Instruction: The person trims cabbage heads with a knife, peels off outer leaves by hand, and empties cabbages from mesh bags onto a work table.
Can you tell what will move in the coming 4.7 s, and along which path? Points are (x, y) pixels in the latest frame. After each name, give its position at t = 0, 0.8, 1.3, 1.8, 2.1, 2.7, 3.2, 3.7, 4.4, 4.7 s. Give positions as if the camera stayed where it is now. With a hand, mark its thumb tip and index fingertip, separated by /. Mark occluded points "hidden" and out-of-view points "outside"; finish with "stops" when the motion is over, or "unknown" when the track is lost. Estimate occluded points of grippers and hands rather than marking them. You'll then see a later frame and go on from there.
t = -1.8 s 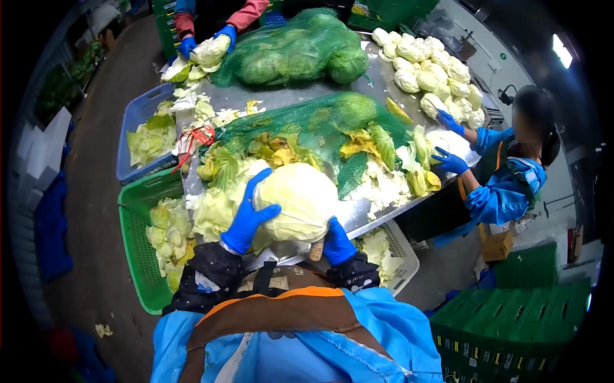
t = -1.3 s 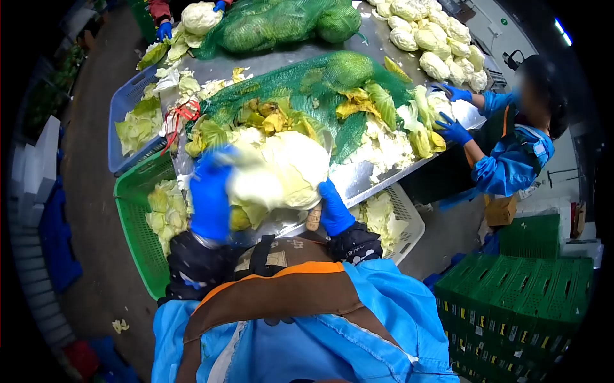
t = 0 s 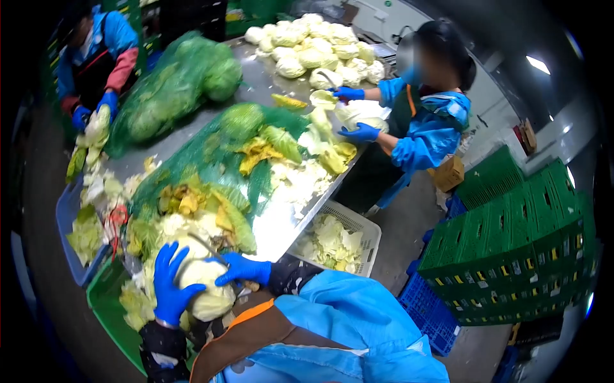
pale peeled cabbage: (205, 285) (177, 304) (181, 294) (175, 275) (176, 288) (180, 289) (168, 296) (169, 277) (167, 236) (180, 245)
wooden-handled knife: (213, 254) (205, 264) (206, 258) (233, 271) (212, 250) (201, 251) (205, 251) (209, 251) (211, 218) (212, 221)
left hand: (205, 283)/(189, 257) (192, 296)/(182, 279) (156, 279)/(161, 276) (154, 281)/(140, 267) (177, 284)/(159, 277) (181, 289)/(175, 294) (160, 307)/(156, 284) (192, 293)/(154, 276) (195, 297)/(189, 280) (148, 287)/(100, 255)
right hand: (216, 283)/(202, 260) (204, 286)/(193, 267) (207, 279)/(193, 262) (212, 244)/(204, 240) (211, 277)/(196, 248) (203, 281)/(190, 258) (194, 282)/(190, 260) (198, 258)/(198, 256) (197, 222)/(192, 221) (207, 220)/(194, 224)

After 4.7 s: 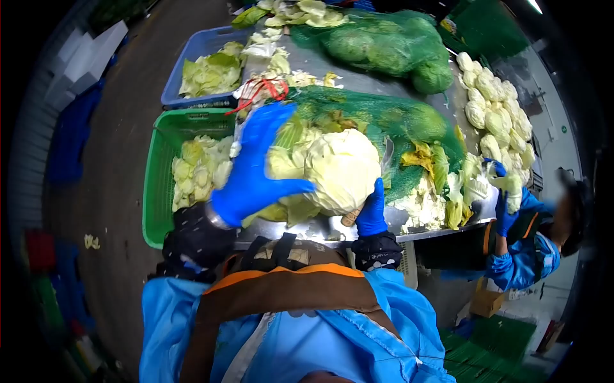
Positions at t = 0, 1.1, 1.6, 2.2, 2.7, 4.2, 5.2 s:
pale peeled cabbage: (341, 171) (317, 211) (338, 233) (463, 138) (479, 135) (479, 135) hidden
wooden-handled knife: (376, 179) (350, 178) (380, 198) (464, 157) hidden hidden hidden
green untrimmed cabbage: (424, 123) (424, 123) (424, 123) (424, 123) (430, 125) (465, 156) hidden
green mesh bag with red drawstring: (366, 115) (366, 115) (366, 115) (366, 115) (380, 111) (412, 122) (203, 149)
heap of loose cabbage leaves: (293, 158) (293, 158) (293, 158) (293, 158) (293, 158) (293, 158) (163, 193)
left hand: (311, 184)/(294, 111) (269, 159)/(282, 157) (330, 212)/(339, 199) (405, 209)/(417, 189) (401, 146)/(402, 131) (407, 191)/(416, 175) (206, 221)/(192, 209)
right hand: (377, 176)/(354, 164) (351, 196)/(326, 186) (364, 219)/(358, 199) (480, 147)/(470, 140) (458, 129)/(458, 117) (466, 167)/(468, 153) (228, 154)/(234, 151)

